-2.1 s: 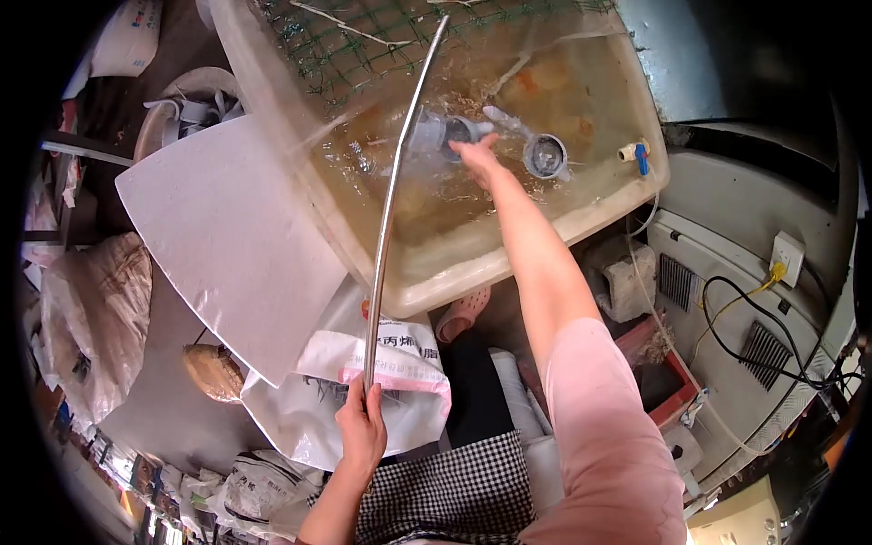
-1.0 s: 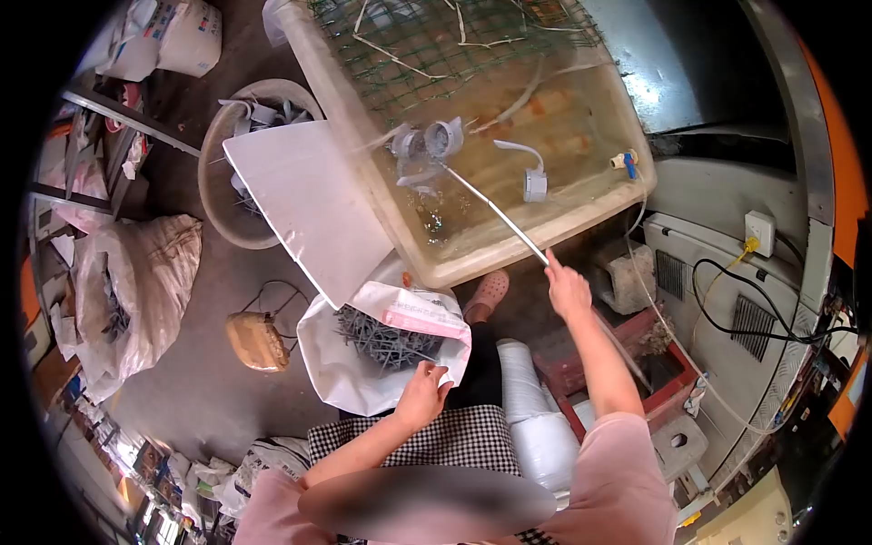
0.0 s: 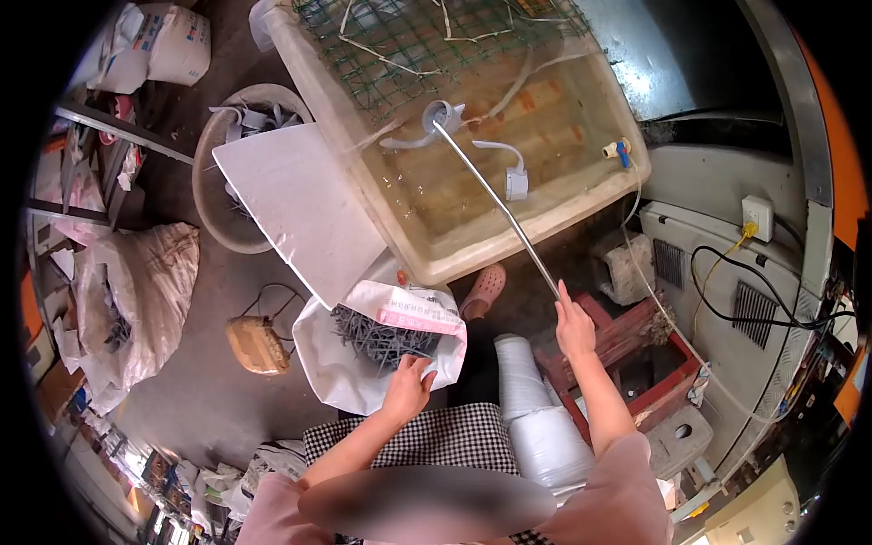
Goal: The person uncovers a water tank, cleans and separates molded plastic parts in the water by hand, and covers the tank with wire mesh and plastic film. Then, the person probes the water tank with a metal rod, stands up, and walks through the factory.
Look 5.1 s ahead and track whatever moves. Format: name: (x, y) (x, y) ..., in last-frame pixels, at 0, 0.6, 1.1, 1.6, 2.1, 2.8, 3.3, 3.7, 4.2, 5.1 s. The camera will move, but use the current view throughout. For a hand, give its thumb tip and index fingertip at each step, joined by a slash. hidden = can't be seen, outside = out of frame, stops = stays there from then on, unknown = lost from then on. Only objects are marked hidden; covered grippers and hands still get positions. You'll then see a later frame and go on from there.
long metal rod: (510, 215) (483, 164) (525, 186) (559, 275) (506, 205) (466, 178) (489, 196) (511, 156) (494, 90) (482, 95)
gray plastic pipe fitting with sprue: (516, 183) (516, 183) (516, 183) (512, 194) (463, 134) hidden hidden hidden hidden hidden
left hand: (431, 373)/(428, 361) (423, 370)/(419, 358) (425, 371)/(422, 358) (435, 378)/(434, 366) (427, 375)/(424, 364) (421, 358)/(417, 346) (440, 360)/(438, 348) (435, 363)/(433, 352) (436, 354)/(433, 344) (435, 352)/(432, 343)
right hand: (558, 306)/(562, 283) (516, 221)/(519, 207) (574, 273)/(574, 254) (601, 360)/(604, 342) (541, 276)/(541, 262) (453, 172)/(464, 148) (504, 273)/(501, 265) (535, 257)/(538, 241) (509, 149)/(512, 143) (512, 160)/(513, 151)

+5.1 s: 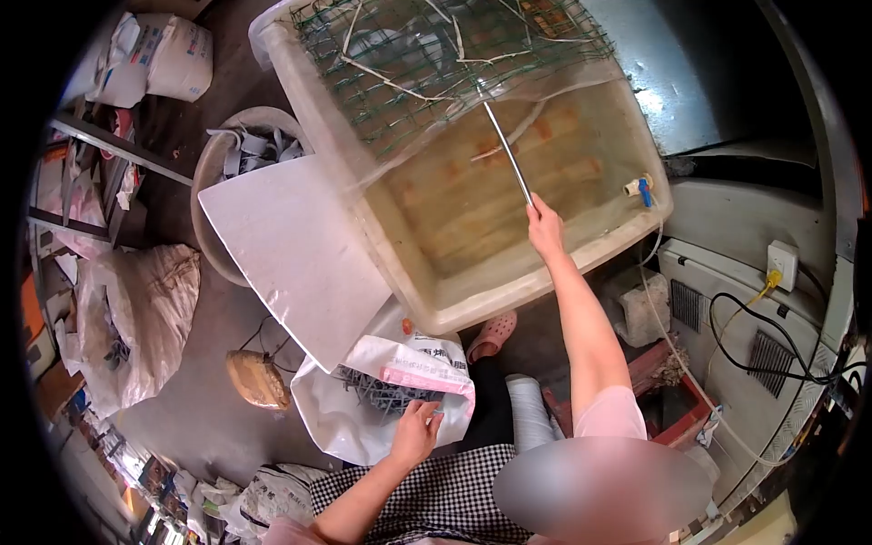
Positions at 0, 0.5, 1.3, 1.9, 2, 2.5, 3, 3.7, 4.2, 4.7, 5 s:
long metal rod: (497, 129) (512, 153) (487, 156) (435, 120) (432, 118) (444, 175) (402, 149) (477, 198) (455, 128) (454, 136) (437, 156)
left hand: (441, 418)/(438, 408) (440, 416)/(438, 405) (426, 421)/(424, 410) (418, 414)/(416, 405) (417, 414)/(415, 404) (415, 420)/(414, 410) (417, 419)/(414, 409) (421, 421)/(418, 410) stops
right hand: (530, 205)/(531, 194) (554, 256)/(556, 239) (528, 256)/(531, 238) (471, 181)/(472, 169) (465, 182)/(465, 170) (516, 265)/(517, 253) (446, 214)/(449, 204) (522, 306)/(524, 291) (495, 211)/(498, 198) (506, 232)/(508, 218) (509, 250)/(509, 236)

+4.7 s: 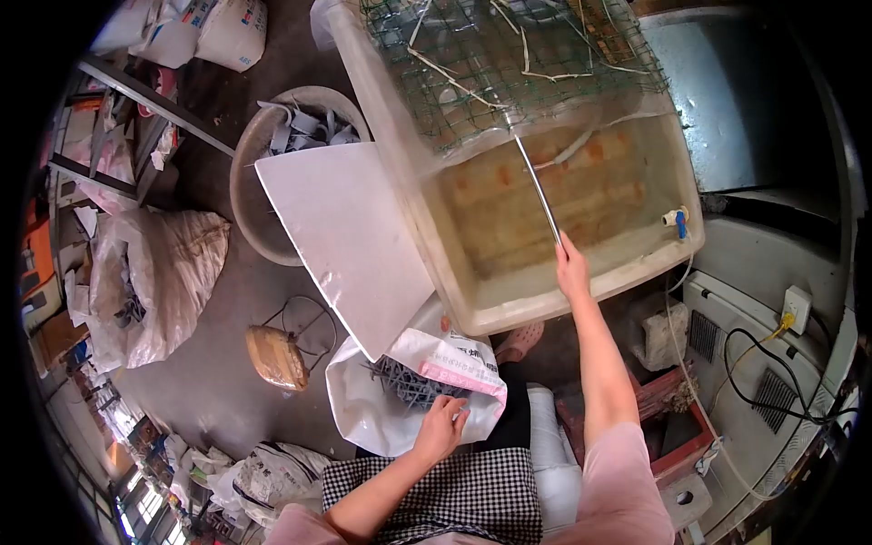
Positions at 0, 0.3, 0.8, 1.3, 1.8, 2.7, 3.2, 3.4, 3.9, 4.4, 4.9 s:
long metal rod: (520, 147) (501, 164) (469, 149) (501, 142) (483, 119) (465, 137) (440, 147) (448, 159) (455, 177) (444, 154) (507, 233)
left hand: (466, 414)/(464, 404) (461, 419)/(459, 408) (457, 414)/(455, 405) (462, 412)/(460, 401) (461, 405)/(459, 395) (457, 407)/(455, 396) (452, 409)/(451, 399) (449, 410)/(447, 400) (447, 411)/(446, 400) (447, 412)/(447, 402) (459, 427)/(457, 416)
right hand: (558, 246)/(560, 233) (559, 264)/(559, 250) (514, 233)/(515, 220) (543, 226)/(544, 215) (505, 185)/(508, 177) (499, 210)/(501, 200) (480, 219)/(480, 210) (493, 240)/(495, 229) (499, 261)/(500, 246) (485, 230)/(487, 220) (567, 352)/(571, 332)

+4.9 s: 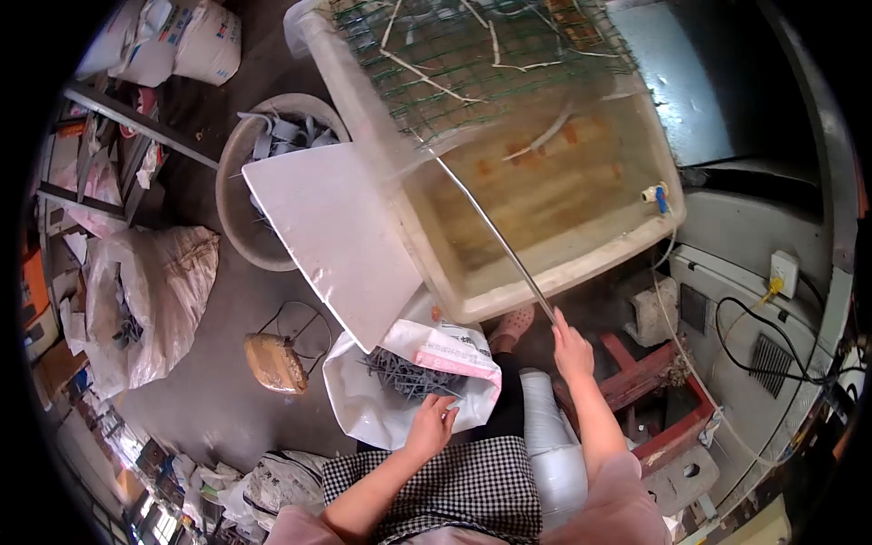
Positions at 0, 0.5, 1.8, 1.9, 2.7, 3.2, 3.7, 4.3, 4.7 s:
long metal rod: (485, 218) (522, 259) (491, 182) (491, 182) (491, 182) (491, 182) (491, 182) (491, 182) hidden
left hand: (456, 411)/(454, 401) (447, 423)/(445, 414) (162, 461)/(179, 461) (160, 487)/(178, 483) (247, 489)/(249, 483) (230, 483)/(236, 483) (224, 469)/(226, 464) (197, 462)/(208, 465) (178, 447)/(185, 447)
right hand: (555, 330)/(558, 310) (579, 388)/(581, 371) (250, 530)/(192, 484) (251, 537)/(193, 499) (415, 500)/(431, 479) (299, 476)/(307, 461) (255, 420)/(268, 405) (180, 263)/(187, 256) (179, 360)/(184, 346)

